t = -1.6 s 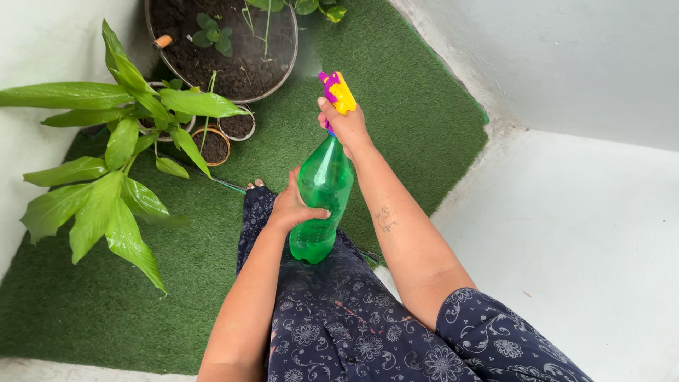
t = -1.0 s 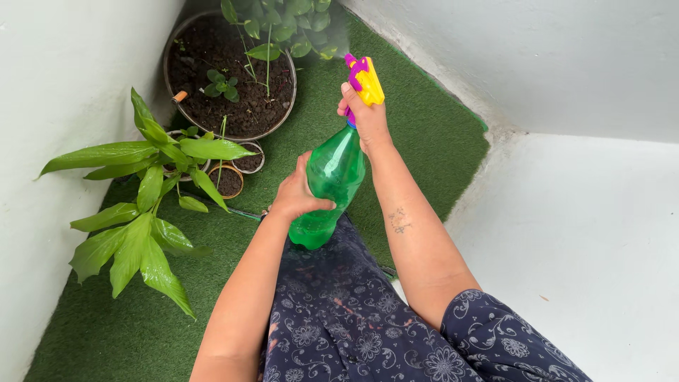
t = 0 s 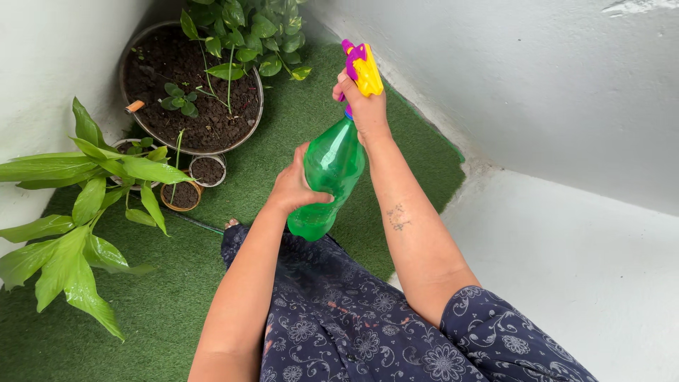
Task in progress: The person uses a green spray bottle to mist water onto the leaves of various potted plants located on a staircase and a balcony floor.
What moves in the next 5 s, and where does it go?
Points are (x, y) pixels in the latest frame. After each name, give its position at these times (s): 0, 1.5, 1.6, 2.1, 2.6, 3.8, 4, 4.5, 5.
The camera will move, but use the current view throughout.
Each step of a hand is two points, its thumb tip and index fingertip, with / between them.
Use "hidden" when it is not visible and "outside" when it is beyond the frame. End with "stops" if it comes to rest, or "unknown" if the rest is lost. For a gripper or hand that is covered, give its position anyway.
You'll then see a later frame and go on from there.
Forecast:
green spray bottle: (334, 158) (294, 126) (295, 123) (285, 116) (304, 91) outside outside outside outside
left hand: (331, 202)/(312, 142) (287, 177)/(271, 105) (287, 174)/(273, 103) (277, 172)/(259, 88) (292, 157)/(270, 56) (377, 59)/outside (389, 37)/outside (422, 17)/outside outside
right hand: (341, 76)/(343, 71) (305, 29)/(311, 19) (302, 18)/(308, 15) outside outside outside unknown

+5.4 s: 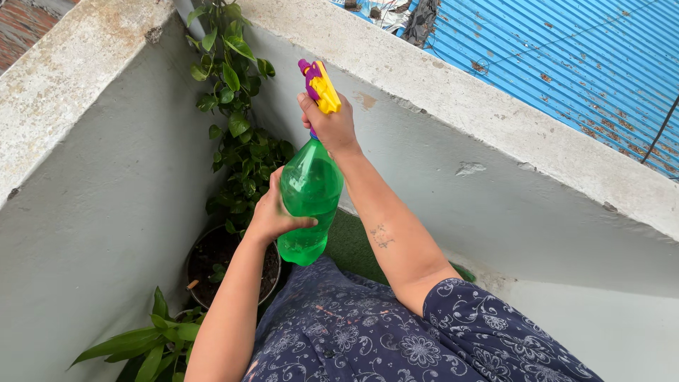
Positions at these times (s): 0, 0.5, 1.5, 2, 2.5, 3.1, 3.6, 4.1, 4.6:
green spray bottle: (312, 179) (318, 183) (290, 233) (290, 256) (292, 269) (307, 268) (298, 274) (280, 290) (289, 293)
left hand: (315, 225)/(287, 167) (317, 228)/(294, 170) (293, 274)/(269, 224) (289, 294)/(272, 245) (288, 303)/(277, 259) (299, 302)/(293, 258) (294, 307)/(282, 267) (284, 322)/(266, 286) (286, 327)/(274, 289)
right hand: (300, 98)/(303, 102) (316, 102)/(318, 105) (278, 165)/(281, 167) (287, 194)/(289, 194) (293, 210)/(294, 212) (318, 213)/(321, 215) (297, 220)/(300, 222) (268, 237)/(271, 240) (284, 239)/(287, 240)

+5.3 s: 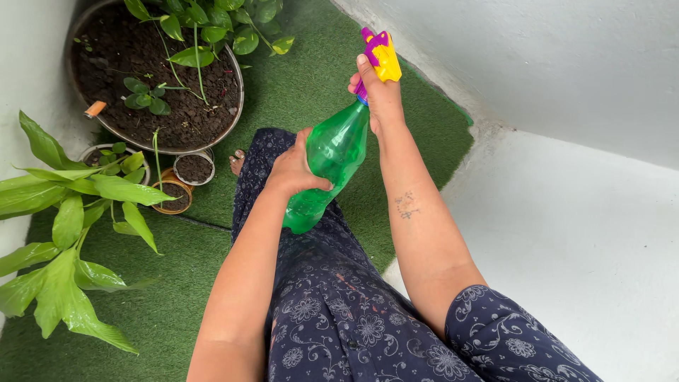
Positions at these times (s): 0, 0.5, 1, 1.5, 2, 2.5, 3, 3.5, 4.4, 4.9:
green spray bottle: (337, 145) (335, 161) (314, 179) (293, 192) (308, 181) (326, 179) (318, 179) (301, 179) (292, 184) (327, 162)
left hand: (329, 191)/(311, 128) (339, 204)/(310, 152) (326, 219)/(290, 174) (306, 230)/(271, 187) (310, 223)/(284, 171) (323, 221)/(305, 168) (319, 221)/(294, 168) (305, 225)/(275, 167) (295, 237)/(257, 164) (323, 221)/(288, 137)
right hand: (360, 57)/(361, 61) (326, 78)/(330, 79) (282, 104)/(288, 109) (260, 122)/(266, 123) (305, 101)/(308, 102) (332, 100)/(335, 101) (313, 96)/(316, 95) (285, 88)/(289, 91) (275, 72)/(277, 67) (330, 30)/(333, 11)

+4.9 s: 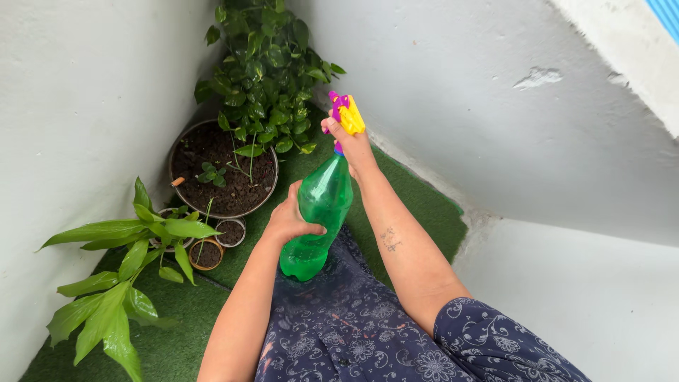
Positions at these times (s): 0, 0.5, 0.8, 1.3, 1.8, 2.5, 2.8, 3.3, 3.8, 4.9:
green spray bottle: (327, 193) (348, 152) (359, 124) (378, 78) (332, 117) (322, 142) (331, 135) (326, 131) (321, 130) (308, 166)
left hand: (323, 234)/(305, 182) (346, 198)/(318, 138) (358, 175)/(324, 108) (381, 144)/(330, 70) (349, 179)/(294, 82) (316, 70)/(299, 73) (329, 57)/(310, 46) (318, 63)/(304, 51) (310, 66)/(297, 59) (292, 121)/(286, 123)
right hand: (330, 121)/(332, 114) (345, 73)/(349, 62) (361, 25)/(362, 20) (425, 123)/outside (333, 175)/(343, 84) (330, 190)/(347, 124) (334, 180)/(351, 116) (331, 172)/(340, 114) (328, 171)/(335, 121) (317, 198)/(323, 159)

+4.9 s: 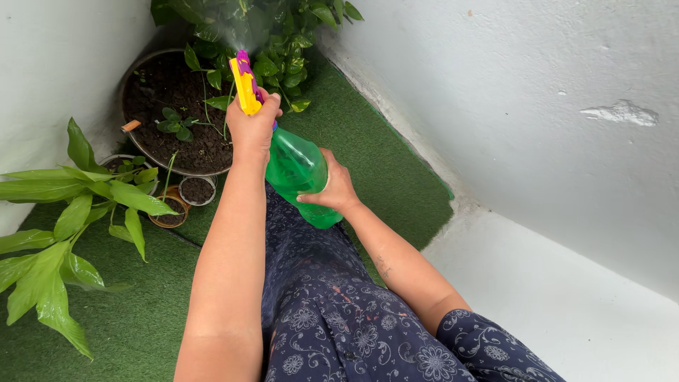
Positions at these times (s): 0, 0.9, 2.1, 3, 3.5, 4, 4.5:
green spray bottle: (292, 160) (299, 181) (283, 198) (300, 217) (280, 231) (268, 244) (270, 243)
left hand: (277, 97)/(269, 98) (298, 123)/(290, 117) (266, 146)/(260, 151) (283, 169)/(279, 171) (248, 191)/(244, 194) (226, 214)/(224, 214) (228, 213)/(225, 212)
right hand: (298, 200)/(313, 150) (295, 217)/(317, 175) (291, 231)/(303, 191) (310, 246)/(320, 207) (300, 256)/(300, 217) (293, 264)/(284, 227) (293, 262)/(285, 225)

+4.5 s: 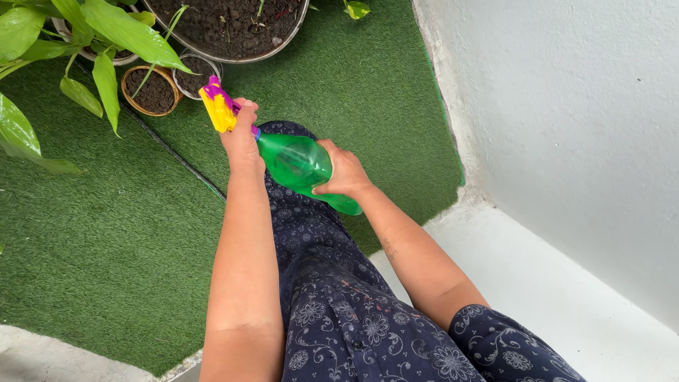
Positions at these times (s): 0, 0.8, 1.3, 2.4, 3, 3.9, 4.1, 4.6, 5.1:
green spray bottle: (292, 161) (327, 156) (349, 133) (364, 52) (364, 94) (335, 105) (329, 96) (345, 93) (377, 106)
left hand: (249, 103)/(243, 102) (312, 82)/(303, 90) (363, 46)/(350, 57) outside outside (343, 6)/(328, 21) outside outside (430, 26)/(409, 25)
right hand: (314, 193)/(316, 144) (335, 194)/(350, 146) (342, 175)/(371, 128) (342, 109)/(386, 55) (341, 141)/(380, 101) (328, 151)/(360, 102) (325, 146)/(355, 93) (329, 142)/(366, 94) (348, 145)/(388, 112)

